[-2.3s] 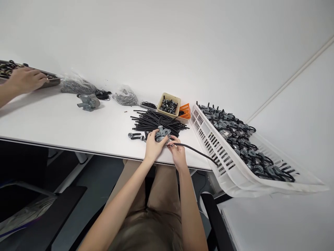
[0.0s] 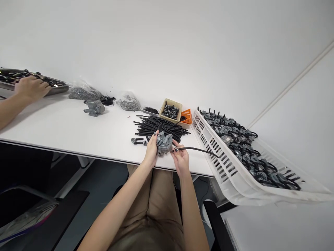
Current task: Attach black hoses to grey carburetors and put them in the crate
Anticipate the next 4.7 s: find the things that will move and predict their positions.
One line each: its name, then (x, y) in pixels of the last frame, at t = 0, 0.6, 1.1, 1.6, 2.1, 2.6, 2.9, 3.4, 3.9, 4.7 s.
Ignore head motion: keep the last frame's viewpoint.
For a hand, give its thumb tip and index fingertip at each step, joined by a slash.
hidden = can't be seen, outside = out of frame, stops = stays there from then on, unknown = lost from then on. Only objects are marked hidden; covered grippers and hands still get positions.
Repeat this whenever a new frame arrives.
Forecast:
grey carburetor: (164, 143) (160, 143) (157, 142) (160, 143) (161, 144) (161, 145) (162, 146) (162, 150) (162, 154) (160, 142)
long black hose: (196, 149) (192, 159) (196, 167) (195, 168) (187, 159) (176, 133) (174, 131) (165, 134) (166, 138) (163, 154)
right hand: (174, 148)/(176, 150) (171, 147)/(172, 159) (168, 148)/(168, 159) (169, 147)/(168, 158) (171, 150)/(167, 159) (169, 150)/(175, 148) (168, 150)/(171, 142) (168, 158)/(172, 143) (167, 164)/(167, 143) (165, 156)/(164, 152)

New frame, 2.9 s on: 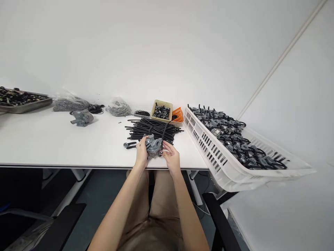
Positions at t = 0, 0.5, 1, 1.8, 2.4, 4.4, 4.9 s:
grey carburetor: (154, 146) (154, 151) (154, 154) (152, 143) (154, 145) stops
long black hose: (164, 131) (155, 135) (157, 139) (156, 155) (161, 149) stops
left hand: (146, 135)/(151, 136) (148, 137)/(156, 142) (152, 140)/(154, 146) (151, 140)/(148, 137) (153, 141)/(150, 137) stops
right hand: (160, 150)/(163, 142) (160, 157)/(163, 142) (159, 163)/(158, 143) (157, 156)/(157, 153) (164, 151)/(164, 150) stops

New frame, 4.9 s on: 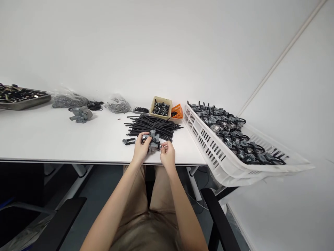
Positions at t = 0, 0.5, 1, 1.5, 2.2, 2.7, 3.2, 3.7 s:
grey carburetor: (153, 142) (155, 144) (177, 141) (204, 133) (227, 126) (225, 126) (222, 125) hidden
long black hose: (158, 145) (156, 146) (178, 143) hidden hidden hidden hidden hidden
left hand: (151, 137)/(150, 134) (150, 135)/(153, 132) (146, 133)/(151, 129) (153, 137)/(156, 136) (156, 140)/(158, 139) (158, 141)/(159, 139) (158, 141)/(159, 140) (162, 149)/(160, 154)
right hand: (163, 148)/(162, 147) (151, 151)/(162, 135) (174, 149)/(188, 137) unknown

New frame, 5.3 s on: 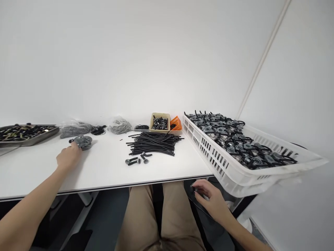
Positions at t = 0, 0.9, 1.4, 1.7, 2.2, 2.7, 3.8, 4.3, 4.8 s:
grey carburetor: (82, 143) (162, 165) (167, 162) (168, 163) (167, 168) stops
metal cap with curved black tube: hidden (184, 162) (180, 155) (181, 154) (178, 153) (178, 153) (178, 154) (175, 153) (177, 155)
left hand: (85, 147)/(80, 150) (161, 157)/(160, 158) (172, 161)/(170, 150) (175, 170)/(164, 149) (172, 168)/(171, 158) stops
right hand: (196, 192)/(192, 189) (181, 164)/(184, 160) (177, 156)/(178, 154) (177, 157)/(177, 155) (176, 157)/(175, 154) (176, 157)/(172, 155) (173, 160)/(173, 153) (173, 160)/(175, 153) (175, 160)/(175, 156)

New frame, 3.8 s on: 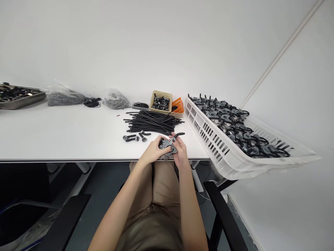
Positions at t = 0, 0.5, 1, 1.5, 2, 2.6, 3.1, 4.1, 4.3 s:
right hand: (173, 141)/(173, 134) (174, 141)/(175, 134) (175, 141)/(176, 137) (176, 141)/(174, 140) (174, 140)/(172, 137) (175, 140)/(170, 139) (175, 141)/(171, 140) (182, 139)/(178, 132) (182, 139)/(182, 133)

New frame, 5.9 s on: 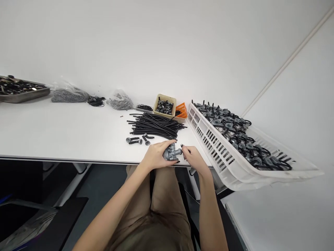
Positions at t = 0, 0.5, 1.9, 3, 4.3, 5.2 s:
grey carburetor: (171, 152) (168, 150) (163, 151) (146, 136) (149, 136) (149, 137)
metal cap with curved black tube: (182, 150) (180, 147) (175, 138) hidden hidden hidden
long black hose: hidden hidden hidden (165, 140) (176, 141) (178, 139)
left hand: (175, 161)/(176, 142) (174, 158)/(172, 140) (167, 150)/(168, 141) (140, 132)/(150, 131) stops
right hand: (182, 146)/(186, 158) (183, 144)/(181, 149) (174, 142)/(175, 136) (170, 144)/(170, 141) (173, 141)/(172, 139) (177, 141)/(175, 137)

